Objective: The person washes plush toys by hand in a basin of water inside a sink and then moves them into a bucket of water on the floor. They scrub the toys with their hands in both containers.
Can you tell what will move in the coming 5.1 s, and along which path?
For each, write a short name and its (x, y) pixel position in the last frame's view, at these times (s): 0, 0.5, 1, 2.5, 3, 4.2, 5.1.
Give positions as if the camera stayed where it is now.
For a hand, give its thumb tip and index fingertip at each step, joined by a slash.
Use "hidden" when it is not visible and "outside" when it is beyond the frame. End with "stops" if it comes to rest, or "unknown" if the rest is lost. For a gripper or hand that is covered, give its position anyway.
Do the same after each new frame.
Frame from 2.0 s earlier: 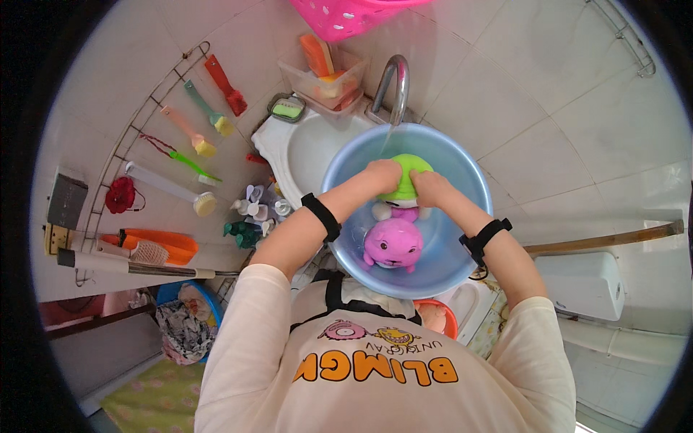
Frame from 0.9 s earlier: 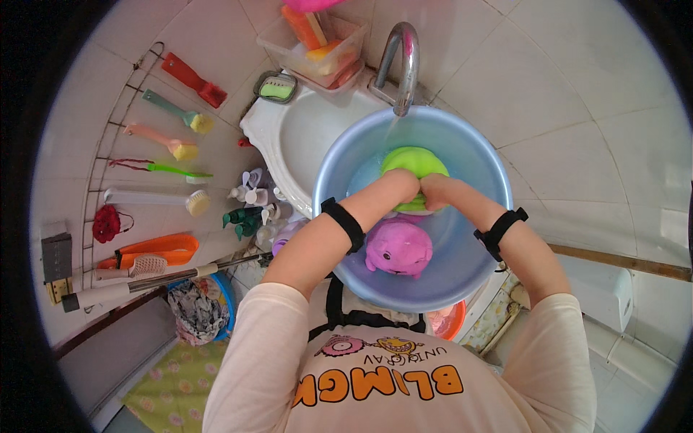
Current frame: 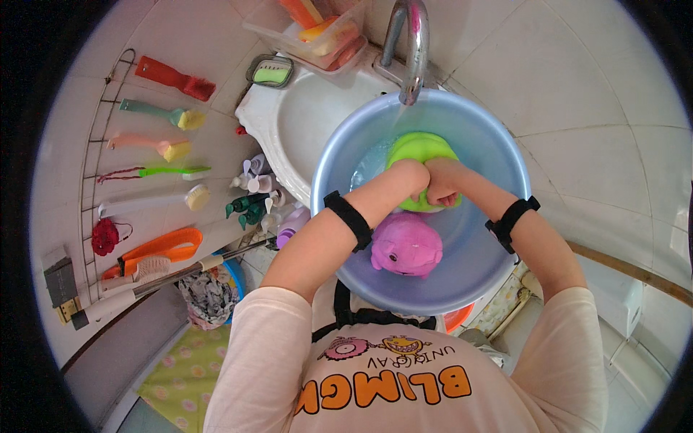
green and white plush toy: (423, 168) (422, 167) (425, 160) (425, 166) (429, 160) (433, 158) (431, 155)
left hand: (409, 202)/(412, 190) (414, 193)/(414, 190) (417, 186)/(416, 181) (408, 140)/(405, 131) (411, 158)/(420, 142) (415, 182)/(424, 167) (418, 189)/(430, 173)
right hand: (439, 198)/(440, 197) (439, 197)/(439, 197) (439, 191)/(440, 189) (456, 161)/(457, 148) (444, 180)/(455, 154) (432, 200)/(451, 181) (433, 198)/(444, 174)

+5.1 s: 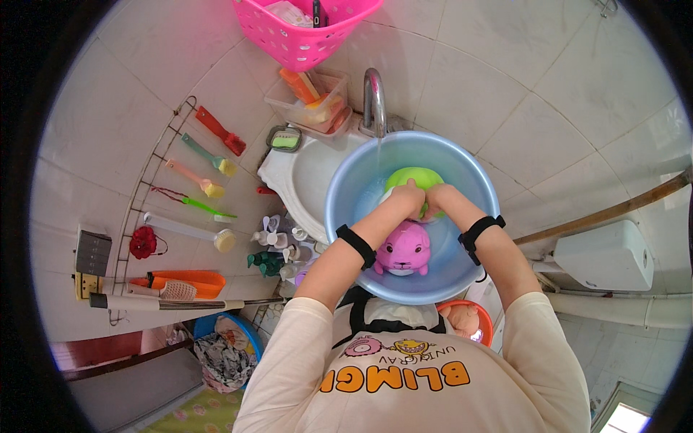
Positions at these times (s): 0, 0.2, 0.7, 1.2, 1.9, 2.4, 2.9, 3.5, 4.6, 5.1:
green and white plush toy: (414, 187) (414, 187) (413, 187) (414, 188) (413, 188) (414, 188) (414, 188) (413, 189) (395, 190) (410, 192)
left hand: (407, 213)/(416, 202) (409, 213)/(416, 202) (412, 215)/(419, 190) (409, 213)/(419, 188) (411, 214)/(420, 187) (410, 213)/(419, 188) (410, 212)/(418, 187) (408, 212)/(418, 187) (364, 193)/(365, 181) (415, 207)/(414, 175)
right hand: (422, 222)/(429, 204) (423, 222)/(427, 202) (423, 221)/(430, 202) (423, 222)/(430, 201) (425, 223)/(429, 201) (424, 223)/(432, 202) (424, 223)/(433, 202) (427, 223)/(426, 200) (445, 202)/(447, 195) (437, 226)/(438, 216)

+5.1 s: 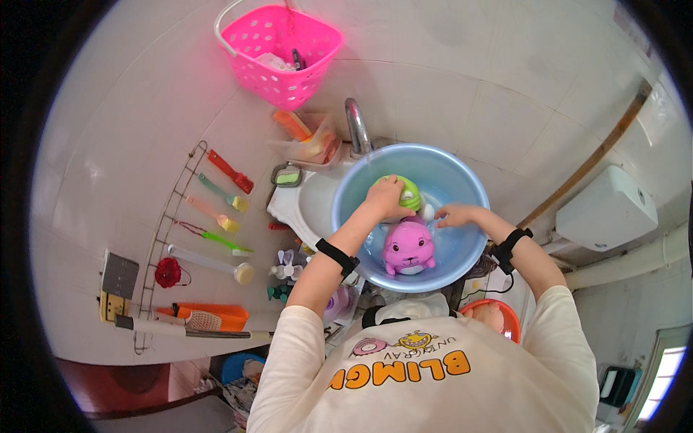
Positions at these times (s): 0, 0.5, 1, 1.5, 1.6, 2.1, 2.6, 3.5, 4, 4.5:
green and white plush toy: (404, 198) (389, 201) (406, 200) (403, 198) stops
left hand: (411, 210)/(404, 182) (385, 181)/(377, 177) (381, 190)/(377, 184) (399, 220)/(380, 188) (398, 222)/(381, 193) (396, 218)/(375, 185) (398, 222)/(380, 187) (394, 211)/(379, 204) (394, 213)/(378, 202) (397, 216)/(370, 196)
right hand: (437, 225)/(436, 218) (460, 205)/(462, 197) stops

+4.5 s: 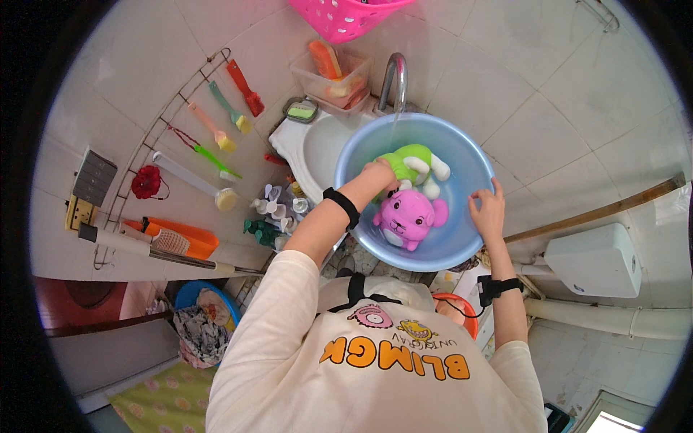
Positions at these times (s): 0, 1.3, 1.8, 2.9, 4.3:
left hand: (401, 185)/(381, 156) (377, 161)/(375, 143) (380, 161)/(377, 143) (375, 153)/(370, 140) (431, 232)/(434, 217)
right hand: (473, 196)/(476, 195) (483, 201)/(503, 188) (473, 216)/(499, 199) (473, 214)/(492, 200) (479, 243)/(504, 241)

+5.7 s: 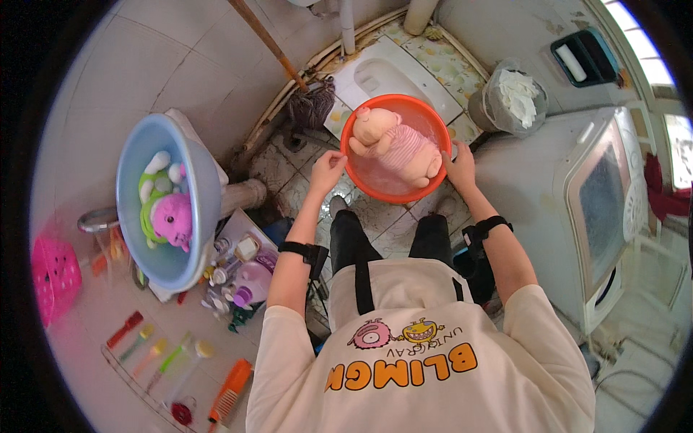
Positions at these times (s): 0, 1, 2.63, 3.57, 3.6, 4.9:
pig plush in striped shirt: (398, 146) (391, 146) (387, 157) (385, 164) (386, 164) (386, 152)
left hand: (346, 154)/(342, 154) (359, 177)/(359, 179) (375, 172)/(377, 161) (380, 174)/(378, 170) (381, 174)/(378, 171) (381, 146)/(378, 139)
right hand: (445, 149)/(455, 138) (403, 145)/(409, 131) (380, 187)/(378, 180) (396, 175)/(403, 167) (396, 173)/(404, 165) (406, 155)/(407, 159)

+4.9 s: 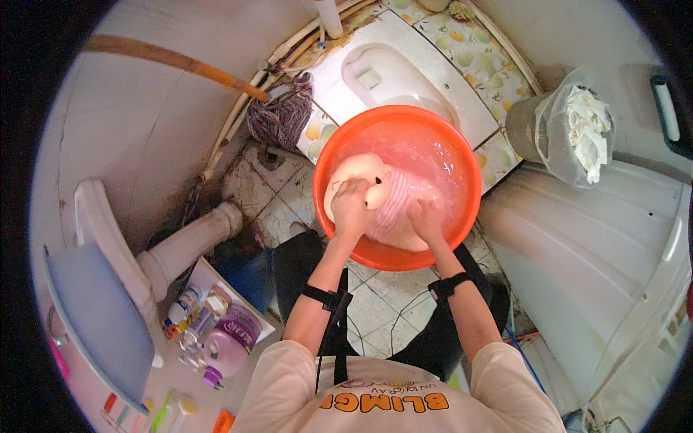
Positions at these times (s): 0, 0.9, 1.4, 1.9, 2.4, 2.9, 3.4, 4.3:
pig plush in striped shirt: (382, 200) (396, 230) (404, 243) (418, 236) (403, 227) (398, 217) stops
left hand: (374, 196)/(370, 185) (420, 295)/(420, 289) (357, 207)/(365, 215) (397, 227)/(398, 214) (397, 238)/(393, 217) (374, 209)/(367, 204) (365, 212)/(361, 211) (383, 240)/(376, 235)
right hand: (414, 197)/(415, 197) (414, 220)/(403, 224) (424, 245)/(416, 244) (454, 223)/(438, 223) (436, 236)/(422, 236) (432, 204)/(421, 205) (413, 200)/(424, 196) (423, 220)/(414, 219)

